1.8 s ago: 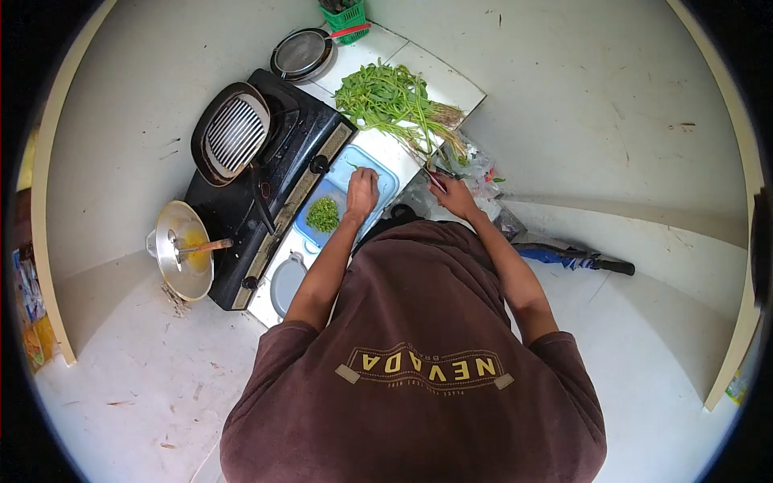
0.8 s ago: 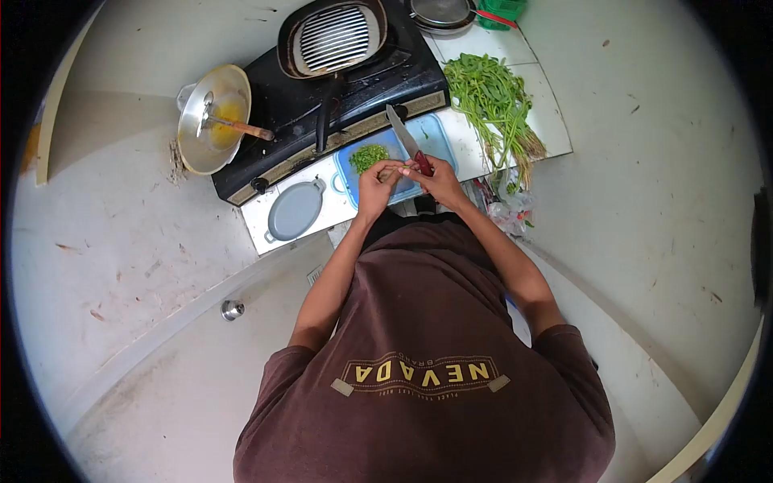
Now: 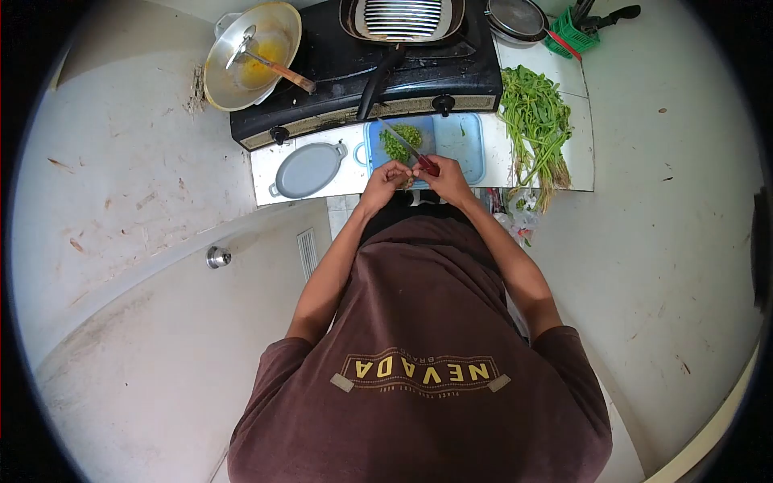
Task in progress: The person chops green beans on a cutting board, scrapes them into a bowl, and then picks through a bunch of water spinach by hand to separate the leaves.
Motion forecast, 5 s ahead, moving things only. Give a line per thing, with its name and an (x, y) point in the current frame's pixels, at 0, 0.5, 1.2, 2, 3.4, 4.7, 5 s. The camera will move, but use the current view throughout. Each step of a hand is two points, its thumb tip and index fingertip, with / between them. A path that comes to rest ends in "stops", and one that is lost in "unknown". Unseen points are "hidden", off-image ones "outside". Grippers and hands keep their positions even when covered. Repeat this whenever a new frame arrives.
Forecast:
red-handled kitchen knife: (411, 149) (410, 160) (408, 174) (408, 174) (403, 174) (397, 176) (397, 176)
small bunch of green bean pieces: (405, 180) (379, 168) (382, 171) (383, 172) (380, 174) hidden hidden
left hand: (408, 173)/(411, 174) (380, 168)/(380, 165) (383, 173)/(385, 170) stops
right hand: (416, 172)/(418, 169) (421, 178)/(430, 180) (419, 189)/(429, 186) (420, 190)/(430, 189) (415, 191)/(425, 189) stops

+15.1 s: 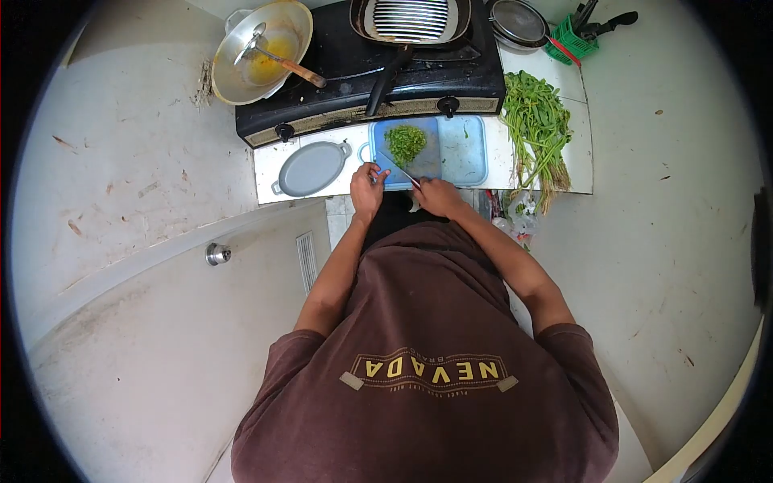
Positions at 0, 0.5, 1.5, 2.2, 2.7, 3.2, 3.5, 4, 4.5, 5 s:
red-handled kitchen knife: (402, 170) (400, 175) (399, 177) (415, 170) (497, 157) (490, 153) (490, 152) (471, 162) (403, 152) (331, 190)
blue plastic cutting board: (428, 152) (428, 152) (428, 152) (428, 152) (432, 152) (432, 152) (430, 153) (406, 176) (351, 185) (347, 193)
pile of chopped green beans: (406, 144) (406, 144) (406, 144) (406, 144) (405, 142) (405, 143) (408, 146) (379, 171) (318, 192) (319, 195)
left hand: (387, 173)/(378, 173) (385, 171)/(377, 173) (386, 171)/(375, 179) (396, 171)/(400, 156) (375, 172)/(366, 156) (379, 165)/(360, 155) (375, 158)/(357, 159) (330, 186)/(336, 184) (291, 216)/(299, 208) (282, 219)/(290, 212)
right hand: (414, 190)/(425, 190) (417, 193)/(426, 189) (417, 195)/(426, 192) (428, 184)/(436, 181) (492, 178)/(497, 178) (483, 171)/(491, 172) (487, 174)/(494, 172) (471, 189)/(478, 186) (409, 169)/(420, 168) (343, 192)/(349, 181)

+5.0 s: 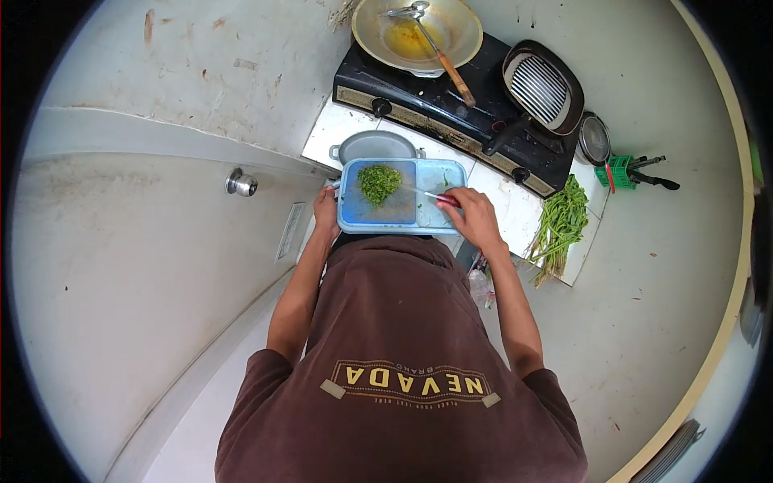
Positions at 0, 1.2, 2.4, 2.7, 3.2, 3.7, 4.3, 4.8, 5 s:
red-handled kitchen knife: (430, 194) (381, 180) (369, 182) (387, 165) (388, 162) (370, 157) (373, 152) (379, 149) (400, 157)
blue plastic cutting board: (401, 196) (385, 193) (387, 192) (382, 196) (385, 194) (390, 196) (387, 197) (382, 196) (373, 191)
pile of chopped green beans: (378, 184) (366, 159) (369, 145) stops
left hand: (330, 185)/(339, 183) (322, 168)/(332, 170) (324, 163)/(334, 165) (324, 163)/(334, 166) (324, 161)/(334, 163) (329, 156)/(339, 160) (326, 159)/(336, 163) (320, 159)/(329, 163) (306, 162)/(318, 164)
right hand: (443, 204)/(449, 197) (395, 191)/(406, 187) (385, 192)/(396, 190) (397, 177)/(411, 177) (396, 173)/(406, 171) (382, 161)/(384, 156) (380, 157)/(382, 150) (388, 155)/(394, 150) (413, 167)/(419, 161)

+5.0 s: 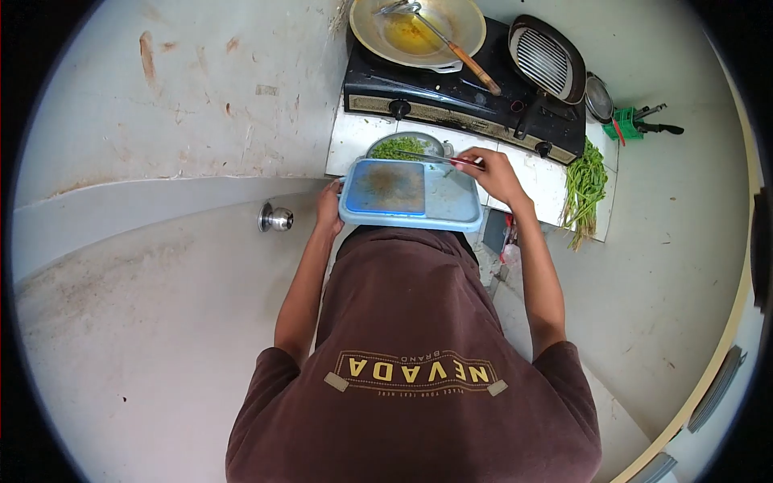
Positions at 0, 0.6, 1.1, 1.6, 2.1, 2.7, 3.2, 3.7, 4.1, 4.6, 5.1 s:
red-handled kitchen knife: (442, 158) (462, 173) (462, 162) (454, 152) (450, 157) (441, 157) (459, 154) (438, 143) (442, 152) (426, 156) (423, 142)
blue plastic cutting board: (411, 194) (394, 200) (396, 202) (398, 198) (401, 197) (404, 197) (392, 197) stops
left hand: (336, 180)/(347, 179) (318, 199)/(330, 195) (320, 210)/(330, 205) (324, 211)/(333, 206) (328, 214)/(338, 209) (331, 214)/(341, 209) (320, 219)/(329, 213) (319, 223)/(328, 216) (319, 223)/(328, 216) (322, 217)/(330, 211) (318, 211)/(326, 205)
right hand: (459, 166)/(460, 158) (479, 174)/(477, 168) (487, 159)/(488, 154) (477, 149)/(477, 145) (474, 153)/(474, 147) (464, 156)/(465, 152) (481, 151)/(483, 146) (463, 139)/(462, 134) (466, 147)/(468, 142) (449, 164)/(441, 155) (445, 154)/(439, 146)

